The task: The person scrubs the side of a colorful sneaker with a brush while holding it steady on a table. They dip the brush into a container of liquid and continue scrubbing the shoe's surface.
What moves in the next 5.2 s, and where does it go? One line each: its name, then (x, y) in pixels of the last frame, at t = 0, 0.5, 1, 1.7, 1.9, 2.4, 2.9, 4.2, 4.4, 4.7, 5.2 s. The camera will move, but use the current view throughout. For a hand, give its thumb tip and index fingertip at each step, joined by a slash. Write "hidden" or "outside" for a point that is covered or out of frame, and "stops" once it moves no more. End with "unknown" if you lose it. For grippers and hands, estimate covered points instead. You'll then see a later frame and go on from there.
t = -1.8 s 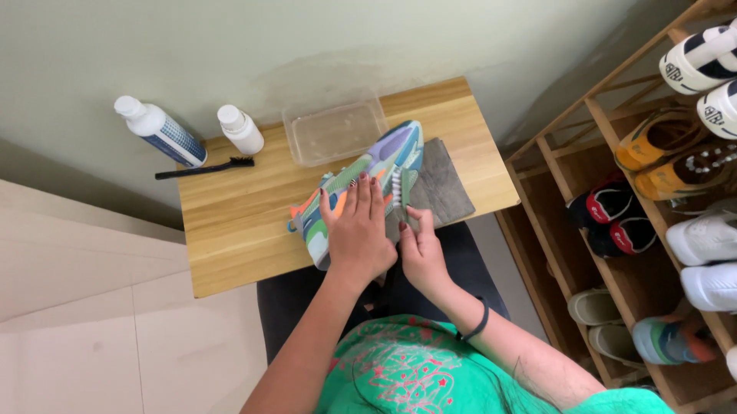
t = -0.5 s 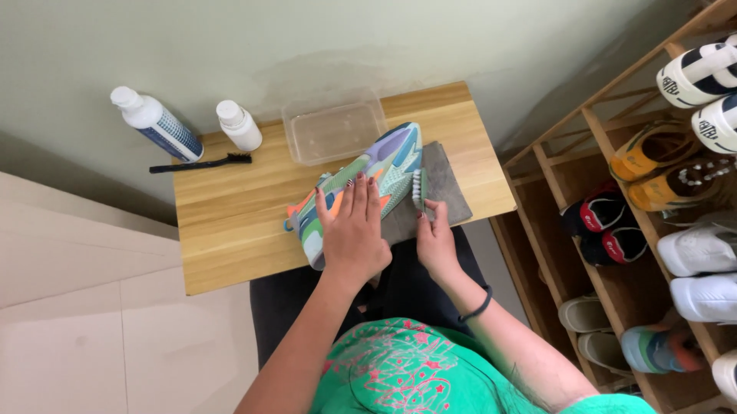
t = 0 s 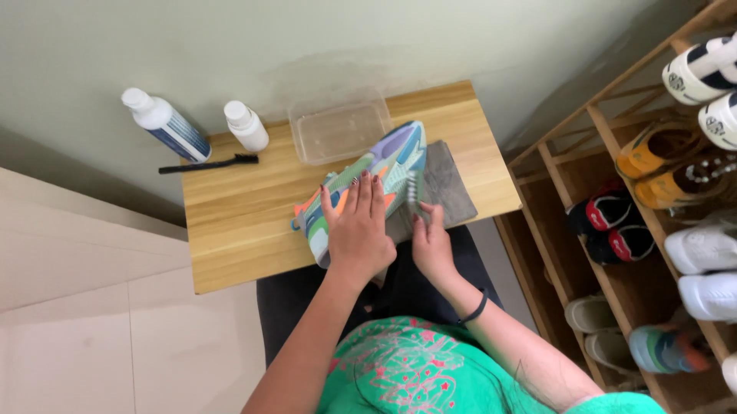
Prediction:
green scrub brush with white bristles: (416, 200) (413, 198) (421, 188) (402, 216) (416, 198) (423, 199) (423, 199) (425, 200) (425, 192) (429, 188) (431, 174)
left hand: (372, 235)/(376, 177) (372, 234)/(375, 176) (370, 236)/(377, 180) (373, 236)/(372, 195) stops
right hand: (420, 220)/(419, 205) (418, 223)/(418, 208) (421, 216)/(421, 200) (409, 239)/(404, 225) (423, 223)/(417, 209) (430, 227)/(426, 209) (433, 222)/(428, 206) (431, 221)/(429, 206) (432, 212)/(429, 199) (435, 209)/(431, 196) (435, 197)/(433, 182)

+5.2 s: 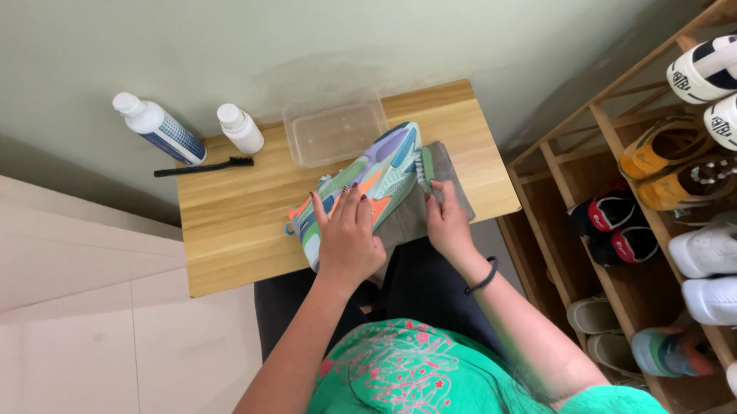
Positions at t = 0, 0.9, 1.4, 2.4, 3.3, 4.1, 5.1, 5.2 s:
green scrub brush with white bristles: (427, 177) (422, 173) (427, 169) (425, 185) (429, 185) (430, 175) (438, 160) (440, 161)
right hand: (431, 200)/(429, 184) (429, 197)/(426, 182) (430, 188)/(427, 175) (429, 202)/(426, 193) (431, 208)/(430, 198) (434, 199)/(435, 188) (443, 181)/(441, 172) (445, 177)/(444, 169)

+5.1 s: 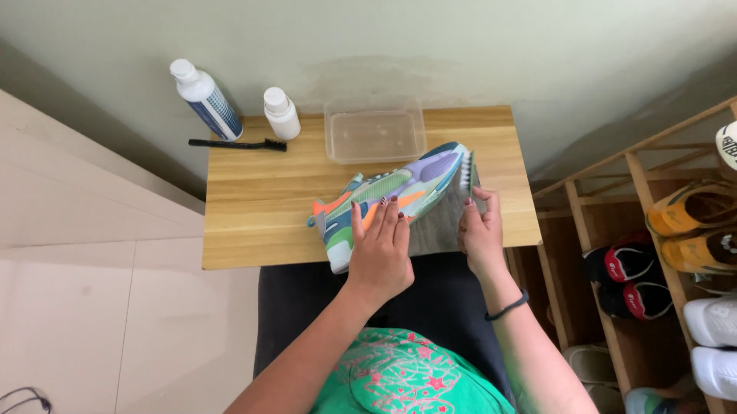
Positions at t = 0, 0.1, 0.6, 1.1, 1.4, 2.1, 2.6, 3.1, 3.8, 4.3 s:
colorful sneaker: (386, 201) (386, 203) (386, 203) (386, 203) (386, 203) (388, 201) (390, 203) (418, 195) stops
green scrub brush with white bristles: (469, 181) (470, 182) (468, 182) (461, 192) (446, 209) (422, 217) (440, 227) (483, 213) (448, 195) (461, 209)
left hand: (396, 243)/(403, 219) (396, 243)/(403, 219) (395, 243)/(404, 219) (394, 246)/(404, 219) (392, 251)/(403, 219) (379, 247)/(394, 209) (367, 251)/(356, 182) (405, 243)/(405, 197) (398, 240)/(407, 200) (397, 243)/(412, 202)
right hand: (470, 202)/(470, 193) (473, 199)/(473, 191) (472, 197)/(471, 189) (462, 211)/(464, 201) (443, 232)/(445, 219) (420, 245)/(423, 232) (441, 250)/(442, 239) (481, 237)/(485, 226) (445, 226)/(449, 211) (459, 225)/(460, 215)

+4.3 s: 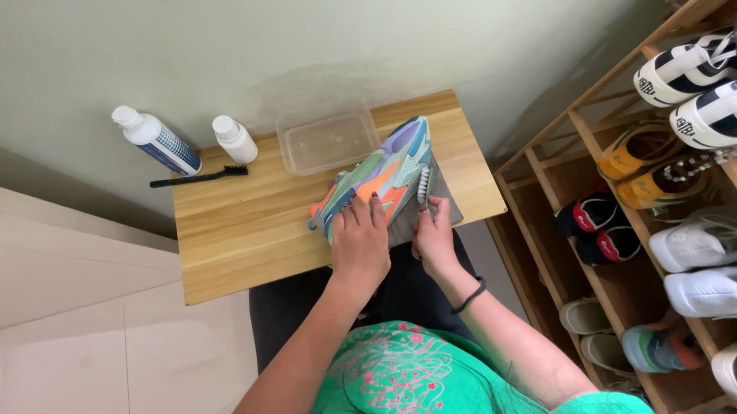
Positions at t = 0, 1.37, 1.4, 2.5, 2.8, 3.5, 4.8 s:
green scrub brush with white bristles: (425, 193) (421, 193) (424, 195) (414, 198) (417, 197) (404, 204) (474, 141)
left hand: (369, 238)/(373, 195) (369, 237)/(370, 197) (369, 237)/(370, 197) (371, 235)/(370, 196) (369, 239)/(369, 196) (409, 254)/(400, 233) (372, 241)/(348, 182)
right hand: (426, 209)/(426, 199) (422, 217)/(422, 204) (427, 215)/(426, 203) (418, 219)/(418, 206) (419, 221)/(420, 210) (410, 236)/(415, 222) (455, 174)/(465, 174)

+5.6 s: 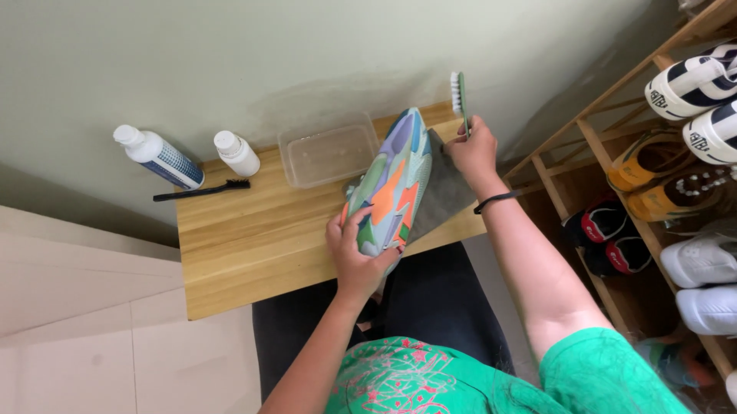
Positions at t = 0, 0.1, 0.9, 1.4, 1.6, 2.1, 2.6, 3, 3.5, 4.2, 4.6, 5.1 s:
green scrub brush with white bristles: (461, 101) (463, 108) (425, 194) (425, 193) (433, 195) (434, 193) (430, 193) (437, 199) (434, 199) (427, 191) (436, 196) (433, 202)
left hand: (399, 251)/(370, 208) (405, 251)/(379, 208) (411, 256)/(401, 209) (406, 267)/(400, 208) (407, 270)/(400, 210) (405, 262)/(403, 212) (402, 275)/(401, 211) (395, 280)/(402, 210) stops
right hand: (453, 147)/(463, 136) (449, 145)/(465, 141) (428, 218)/(426, 198) (430, 215)/(427, 200) (438, 213)/(435, 200) (441, 210)/(437, 199) (437, 214)/(435, 202) (444, 213)/(440, 204) (440, 217)/(436, 203) (435, 213)/(432, 200) (443, 216)/(438, 203) (439, 220)/(436, 208)

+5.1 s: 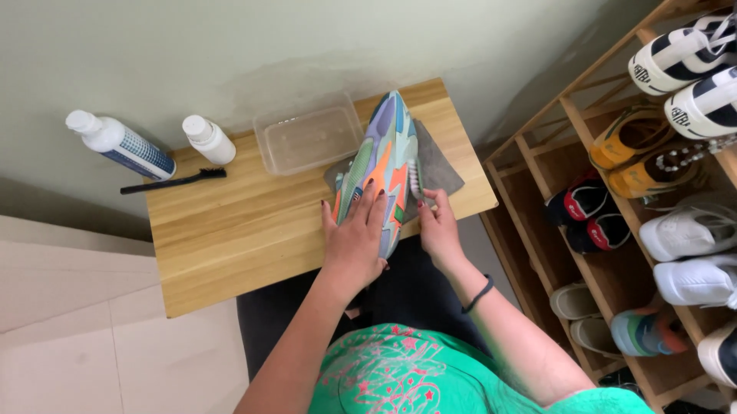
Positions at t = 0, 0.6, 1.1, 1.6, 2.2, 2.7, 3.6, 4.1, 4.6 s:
green scrub brush with white bristles: (417, 186) (422, 182) (423, 176) (415, 175) (417, 190) (312, 144) (300, 147) (301, 157) (312, 145)
left hand: (379, 266)/(382, 196) (378, 265)/(382, 198) (377, 265)/(383, 198) (378, 265)/(382, 197) (376, 264)/(381, 197) (382, 271)/(383, 197) (372, 253)/(385, 200) (372, 251)/(386, 205) (382, 270)/(385, 199)
right hand: (424, 204)/(420, 192) (427, 198)/(423, 185) (430, 186)/(425, 179) (421, 196)/(418, 183) (425, 208)/(420, 196) (332, 161)/(327, 146) (312, 149)/(312, 149) (314, 157)/(314, 160) (337, 158)/(322, 149)

